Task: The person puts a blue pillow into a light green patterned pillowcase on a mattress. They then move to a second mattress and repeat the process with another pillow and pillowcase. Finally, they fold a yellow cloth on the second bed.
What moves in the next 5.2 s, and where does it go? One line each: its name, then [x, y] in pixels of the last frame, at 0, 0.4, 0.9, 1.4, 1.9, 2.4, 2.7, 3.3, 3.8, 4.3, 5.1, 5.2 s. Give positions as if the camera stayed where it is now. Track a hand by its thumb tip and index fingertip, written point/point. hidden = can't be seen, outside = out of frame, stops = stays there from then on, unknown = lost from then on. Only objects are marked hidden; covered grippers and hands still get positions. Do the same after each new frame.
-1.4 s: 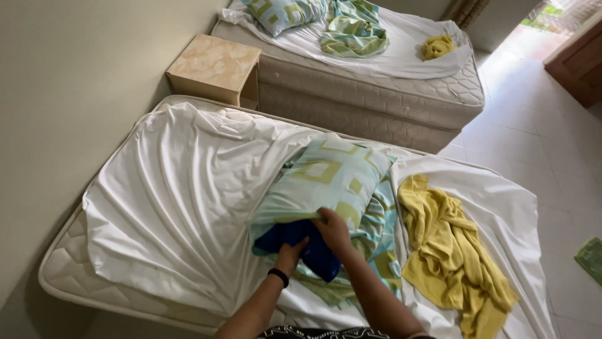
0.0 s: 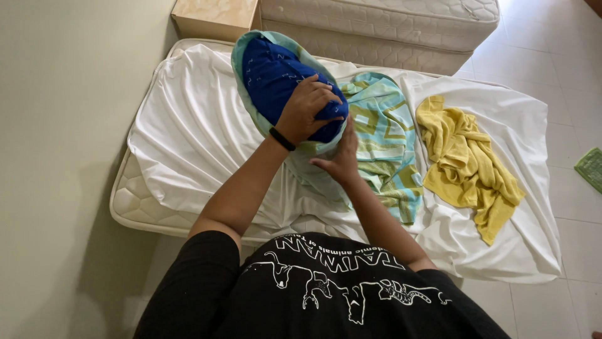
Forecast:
blue pillow: [284, 83] [290, 85] [277, 97] [302, 136] [354, 143] [372, 157] [371, 162] [387, 147] [362, 129] [340, 95] [284, 104] [277, 104]
light green patterned pillowcase: [310, 160] [316, 165] [314, 167] [301, 183] [304, 148] [325, 152] [324, 159] [331, 163] [336, 169] [339, 170] [315, 186] [314, 188]
left hand: [346, 123]/[342, 100] [351, 127]/[351, 106] [355, 132]/[349, 104] [280, 79]/[262, 54] [346, 87]/[347, 74] [345, 85]/[341, 92] [331, 101]/[329, 109] [366, 106]/[366, 77] [385, 148]/[391, 120] [385, 157]/[396, 114] [301, 60]/[286, 78] [282, 53]/[268, 71]
right hand: [308, 160]/[347, 115] [333, 154]/[348, 128] [315, 177]/[357, 138] [338, 170]/[345, 143] [349, 163]/[379, 122] [362, 151]/[367, 143] [366, 167]/[371, 159] [397, 164]/[406, 153] [383, 194]/[420, 151] [373, 165]/[419, 136] [353, 161]/[354, 140] [353, 166]/[352, 149]

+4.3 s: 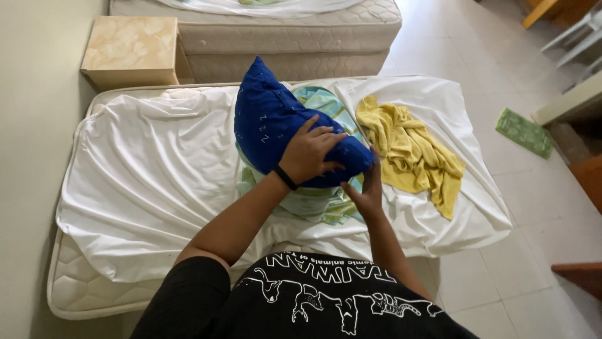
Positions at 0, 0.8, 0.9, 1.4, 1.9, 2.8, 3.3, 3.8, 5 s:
blue pillow: [290, 127] [241, 154] [233, 155] [218, 151] [201, 165] [129, 189] [168, 218] [185, 222] [199, 155]
light green patterned pillowcase: [306, 198] [286, 217] [285, 217] [280, 201] [263, 201] [276, 174] [283, 156] [291, 166] [293, 198]
left hand: [345, 175]/[346, 133] [247, 110]/[235, 128] [226, 107]/[215, 125] [196, 113]/[201, 126] [235, 131]/[218, 111] [231, 165]/[223, 169] [174, 179]/[167, 181] [193, 179]/[189, 182] [220, 190]/[200, 171]
right hand: [335, 183]/[371, 147] [317, 184]/[312, 164] [317, 187]/[312, 171] [292, 188]/[309, 142] [279, 177]/[280, 158] [237, 186]/[236, 151] [292, 153]/[273, 136] [304, 151]/[294, 134] [283, 163]/[279, 158]

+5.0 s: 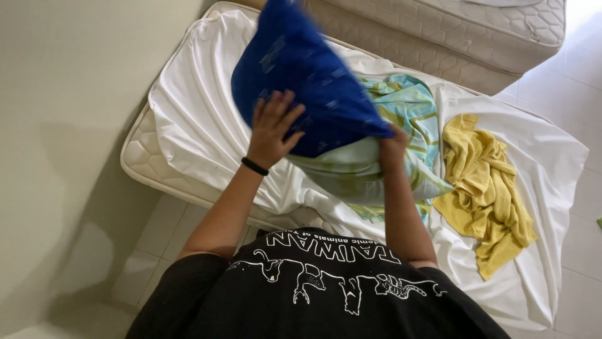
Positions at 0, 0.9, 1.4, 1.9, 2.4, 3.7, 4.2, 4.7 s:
blue pillow: [301, 89] [372, 115] [332, 165] [353, 177] [364, 182] [385, 189] [383, 197] [383, 187]
light green patterned pillowcase: [362, 172] [264, 147] [230, 128] [247, 149] [260, 143] [291, 139] [306, 138] [307, 145]
left hand: [306, 130]/[299, 103] [285, 96]/[288, 101] [296, 114]/[288, 118] [302, 117]/[299, 119] [342, 137]/[331, 118] [337, 132]/[325, 134] [335, 127]/[327, 122] [290, 105]/[286, 103]
right hand: [370, 133]/[368, 127] [385, 170]/[370, 175] [317, 169]/[340, 133] [354, 127]/[362, 144] [366, 132]/[377, 153] [329, 174]/[353, 129] [366, 184]/[372, 163] [400, 182]/[402, 163]

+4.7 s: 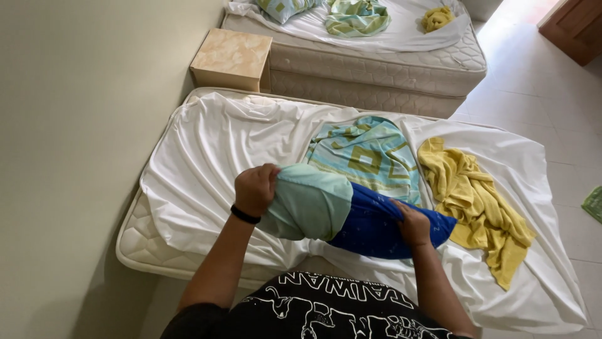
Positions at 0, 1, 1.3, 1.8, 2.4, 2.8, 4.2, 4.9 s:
blue pillow: [381, 224] [384, 226] [391, 224] [394, 212] [379, 219] [378, 221] [343, 167] [323, 158]
light green patterned pillowcase: [301, 201] [329, 199] [334, 200] [344, 185] [311, 189] [305, 184] [235, 192] [181, 256]
left hand: [279, 169]/[275, 167] [343, 181]/[346, 165] [329, 177]/[332, 164] [310, 160]/[313, 149] [352, 180]/[345, 157] [369, 185]/[370, 168] [169, 194]/[181, 185] [108, 227]/[128, 221]
right hand: [395, 215]/[392, 197] [379, 203]/[382, 190] [389, 202]/[385, 183] [407, 196]/[411, 173] [348, 199]/[367, 174] [360, 204]/[375, 182] [377, 158]/[385, 154] [322, 131]/[333, 132]

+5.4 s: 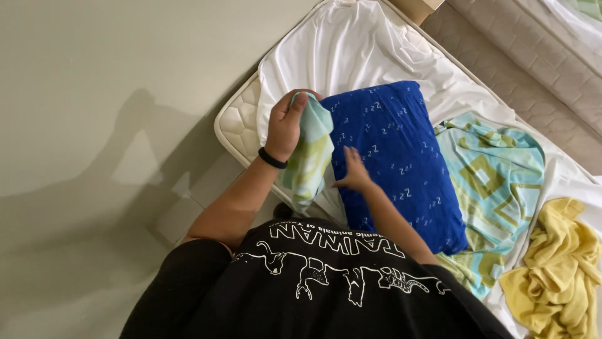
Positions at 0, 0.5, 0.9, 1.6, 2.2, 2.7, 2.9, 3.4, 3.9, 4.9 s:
light green patterned pillowcase: [309, 151] [352, 173] [391, 258] outside outside [518, 335] [520, 312] stops
left hand: [305, 93]/[320, 95] [373, 146]/[381, 141] [431, 247]/[441, 246] outside outside outside outside outside outside outside
right hand: [330, 186]/[347, 146] [367, 202]/[377, 189] [422, 308]/[436, 299] outside outside outside outside outside outside outside

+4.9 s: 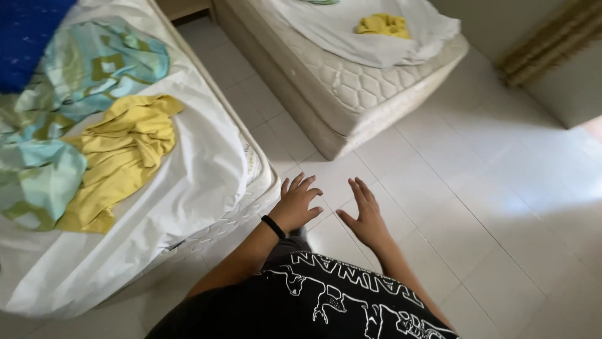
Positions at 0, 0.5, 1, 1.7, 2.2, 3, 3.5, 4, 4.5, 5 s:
left hand: [320, 210]/[319, 195] [302, 120]/[299, 94] [286, 45]/[269, 22] outside outside outside outside outside outside outside
right hand: [336, 211]/[349, 178] [325, 121]/[326, 95] [309, 45]/[302, 21] outside outside outside outside outside outside outside

